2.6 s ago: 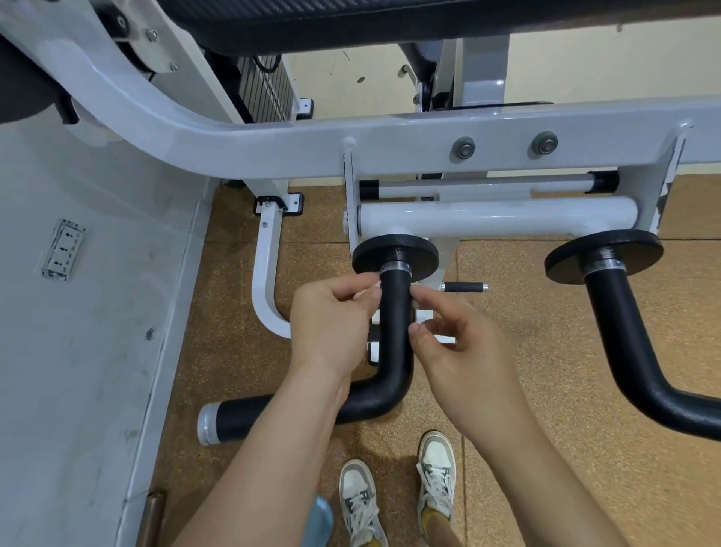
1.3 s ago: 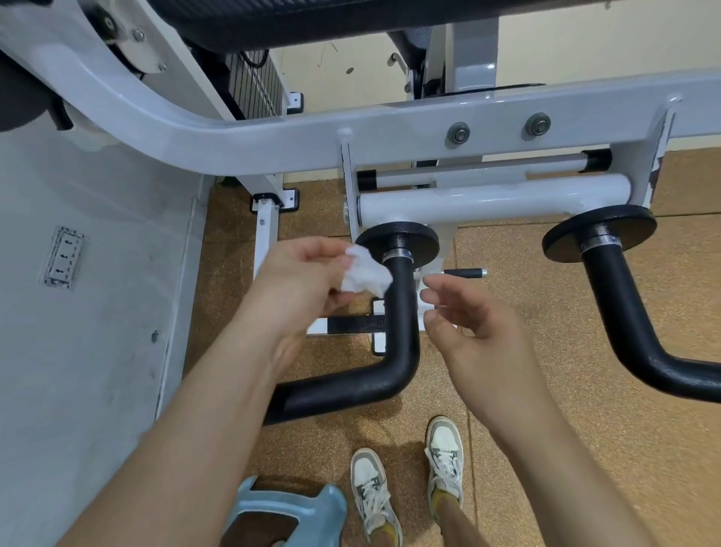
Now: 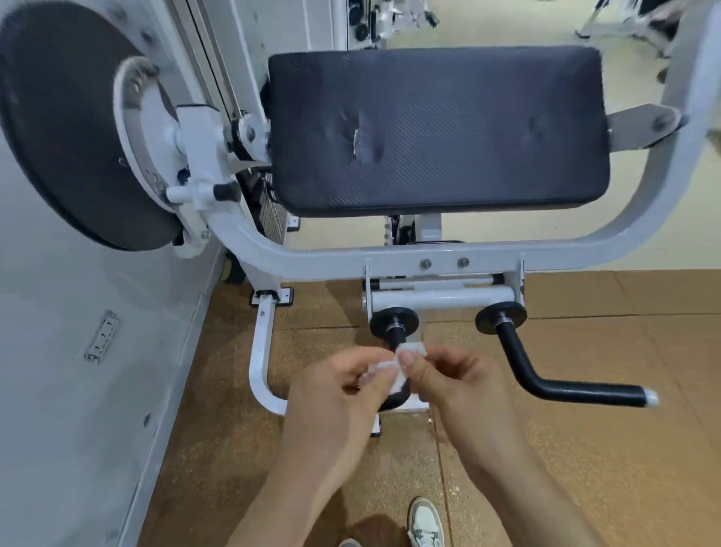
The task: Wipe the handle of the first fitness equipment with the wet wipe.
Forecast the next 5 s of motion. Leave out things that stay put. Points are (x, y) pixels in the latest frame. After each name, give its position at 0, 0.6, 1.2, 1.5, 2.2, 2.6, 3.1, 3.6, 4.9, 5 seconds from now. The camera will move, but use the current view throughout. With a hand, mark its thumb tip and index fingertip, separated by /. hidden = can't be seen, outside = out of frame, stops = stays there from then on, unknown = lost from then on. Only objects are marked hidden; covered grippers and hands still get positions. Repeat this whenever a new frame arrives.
white wet wipe: (397, 365) (406, 450) (708, 380) (684, 392) (616, 400) (649, 403) (648, 411) (622, 398) (630, 406) (605, 401)
left hand: (399, 365)/(408, 357) (406, 431)/(401, 420) outside/(707, 427) (713, 401)/(675, 391) (626, 388)/(599, 395) (656, 409)/(632, 385) (639, 410)/(649, 404) (637, 415)/(631, 400) (664, 430)/(652, 407) (659, 428)/(643, 406)
right hand: (400, 353)/(391, 352) (408, 481)/(410, 390) (700, 375)/(688, 344) (664, 367)/(648, 343) (612, 383)/(616, 390) (641, 373)/(634, 367) (644, 404)/(645, 401) (626, 380)/(613, 378) (632, 402)/(615, 392) (614, 400)/(604, 396)

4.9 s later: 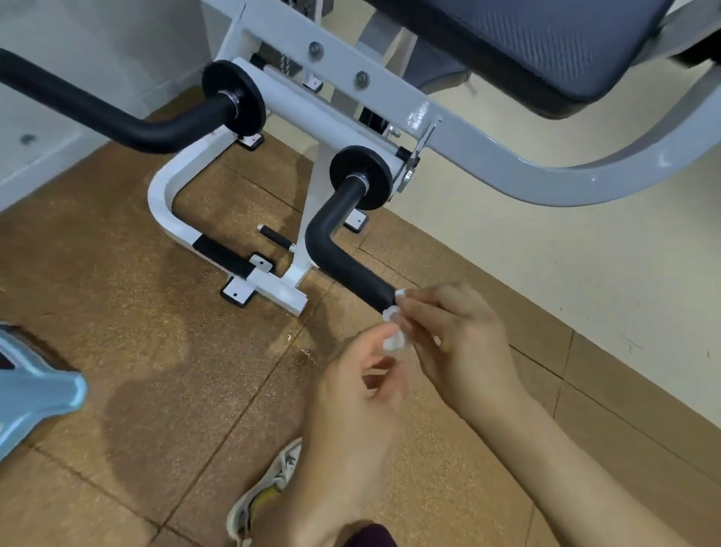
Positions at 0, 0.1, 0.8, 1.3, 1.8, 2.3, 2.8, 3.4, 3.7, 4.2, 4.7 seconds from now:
white wet wipe: (395, 319) (375, 299) (385, 302) (390, 302) (394, 273) (367, 276) (375, 281) (332, 254) (320, 236) (329, 199) (335, 195)
left hand: (405, 362)/(410, 323) (402, 357)/(403, 318) (431, 317)/(407, 304) (433, 314)/(405, 297) (397, 274)/(398, 274) (370, 294)/(372, 264) (357, 285)/(342, 247) (321, 251)/(325, 234) (306, 244)/(310, 218) (313, 218)/(323, 194) (324, 197)/(337, 184)
right hand: (400, 313)/(395, 297) (387, 306)/(377, 293) (387, 297)/(376, 299) (374, 292)/(375, 298) (394, 265)/(381, 260) (374, 272)/(358, 271) (385, 285)/(378, 296) (351, 270)/(333, 269) (334, 247)/(320, 235) (337, 197)/(328, 189) (344, 207)/(326, 195)

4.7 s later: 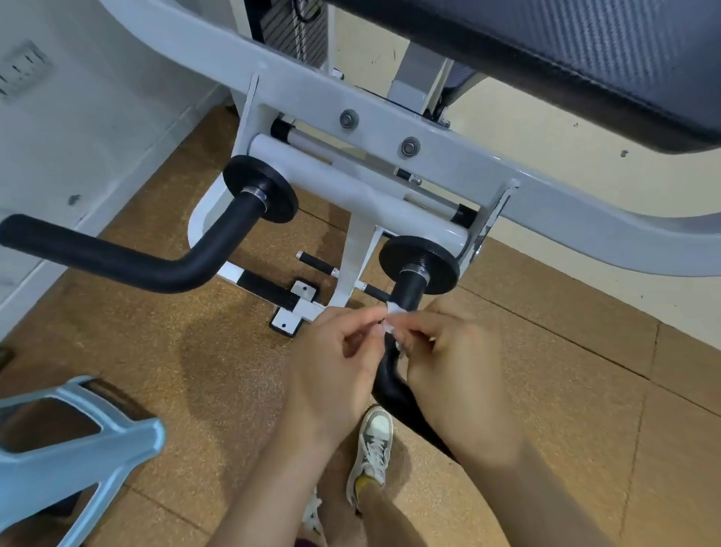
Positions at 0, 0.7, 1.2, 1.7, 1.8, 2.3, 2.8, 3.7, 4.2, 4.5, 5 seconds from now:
white wet wipe: (392, 317) (414, 278) (405, 272) (403, 274) (399, 273) (414, 278) (402, 295) (371, 362) (358, 392) (367, 385) (412, 443)
left hand: (379, 324)/(393, 303) (412, 271)/(420, 263) (392, 260)/(394, 272) (405, 266)/(417, 289) (401, 268)/(422, 289) (418, 254)/(398, 290) (396, 270)/(389, 314) (360, 355)/(363, 393) (359, 374)/(373, 357) (361, 378)/(393, 365) (353, 392)/(394, 369)
right hand: (405, 329)/(381, 318) (419, 287)/(422, 257) (425, 283)/(413, 267) (430, 301)/(421, 289) (431, 303)/(422, 290) (431, 298)/(423, 289) (424, 322)/(405, 298) (356, 365)/(348, 344) (348, 379)/(344, 358) (355, 392)/(361, 370) (398, 434)/(414, 406)

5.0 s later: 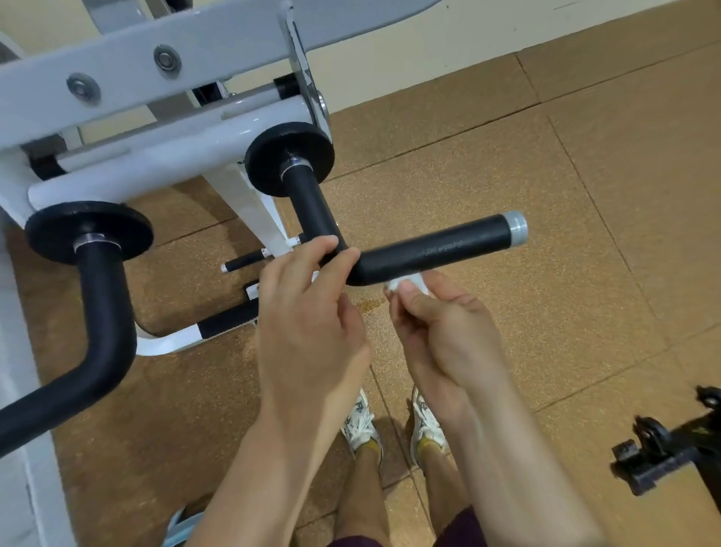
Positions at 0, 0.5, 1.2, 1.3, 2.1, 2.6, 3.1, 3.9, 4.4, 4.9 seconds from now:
white wet wipe: (407, 285) (394, 291) (459, 272) (509, 259) (501, 200) (428, 227) (356, 243) (328, 193) (318, 169) (280, 168)
left hand: (334, 298)/(344, 251) (361, 293)/(366, 244) (379, 300)/(397, 243) (379, 306)/(396, 244) (411, 294)/(410, 243) (389, 288)/(386, 250) (365, 259)/(331, 219) (363, 253)/(324, 199) (338, 244)/(324, 208) (310, 231)/(323, 200)
right hand: (392, 290)/(385, 261) (378, 294)/(370, 270) (444, 272)/(442, 240) (487, 262)/(495, 229) (496, 199)/(487, 208) (427, 224)/(439, 251) (360, 242)/(342, 245) (326, 203)/(332, 186) (313, 178)/(311, 176) (284, 151)/(280, 162)

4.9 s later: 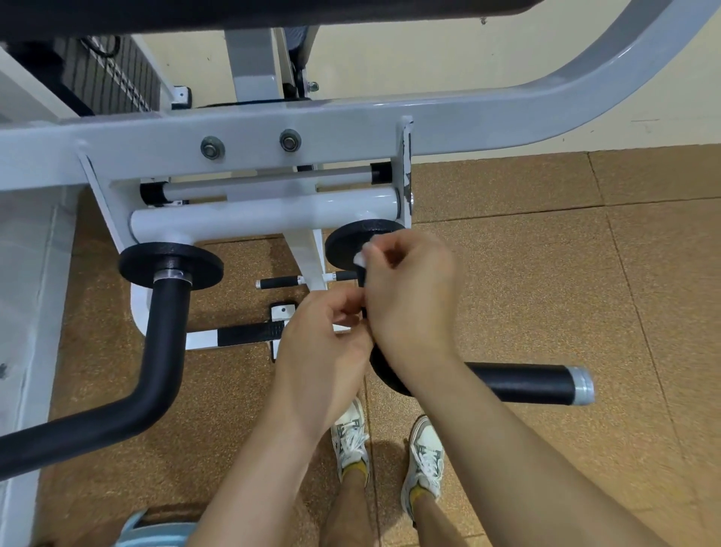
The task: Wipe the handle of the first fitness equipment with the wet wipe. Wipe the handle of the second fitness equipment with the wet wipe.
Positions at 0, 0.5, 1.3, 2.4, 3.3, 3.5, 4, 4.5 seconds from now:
white wet wipe: (360, 258) (362, 248) (358, 255) hidden hidden hidden outside outside
left hand: (373, 328)/(395, 307) (367, 264)/(373, 243) (348, 265)/(364, 268) unknown
right hand: (369, 244)/(362, 253) (366, 238)/(364, 246) (354, 313)/(342, 266) unknown

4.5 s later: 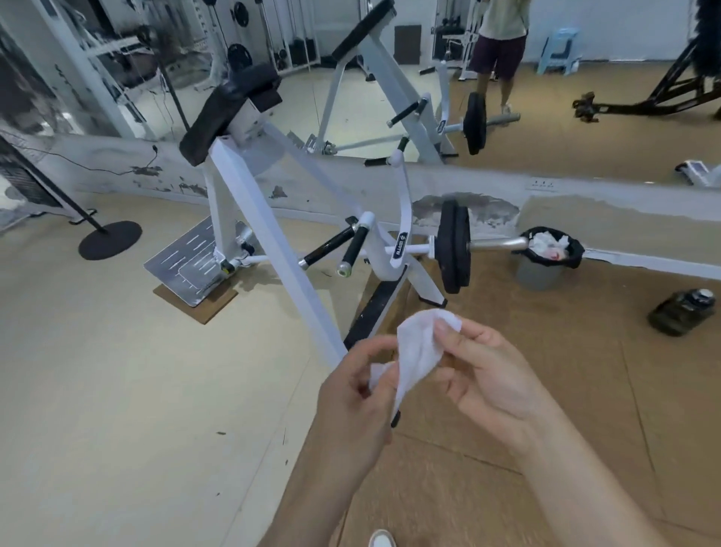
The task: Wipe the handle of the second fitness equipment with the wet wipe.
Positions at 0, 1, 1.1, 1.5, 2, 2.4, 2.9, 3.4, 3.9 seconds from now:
white wet wipe: (415, 350) (349, 237) (348, 240) (341, 258) stops
left hand: (399, 359)/(413, 361) (345, 232)/(346, 232) (344, 238)/(345, 241) (338, 254)/(341, 252) (342, 265)/(351, 262) (350, 263)/(344, 257) (344, 262)/(338, 253) (341, 259)/(338, 252) (340, 253)/(340, 248)
right hand: (433, 328)/(408, 328) (350, 239)/(348, 240) (349, 242)/(348, 236) (345, 259)/(345, 258) (348, 256)/(339, 256) (344, 260)/(338, 258) (341, 257)/(340, 262) (347, 248)/(342, 250) (343, 249)/(341, 255)

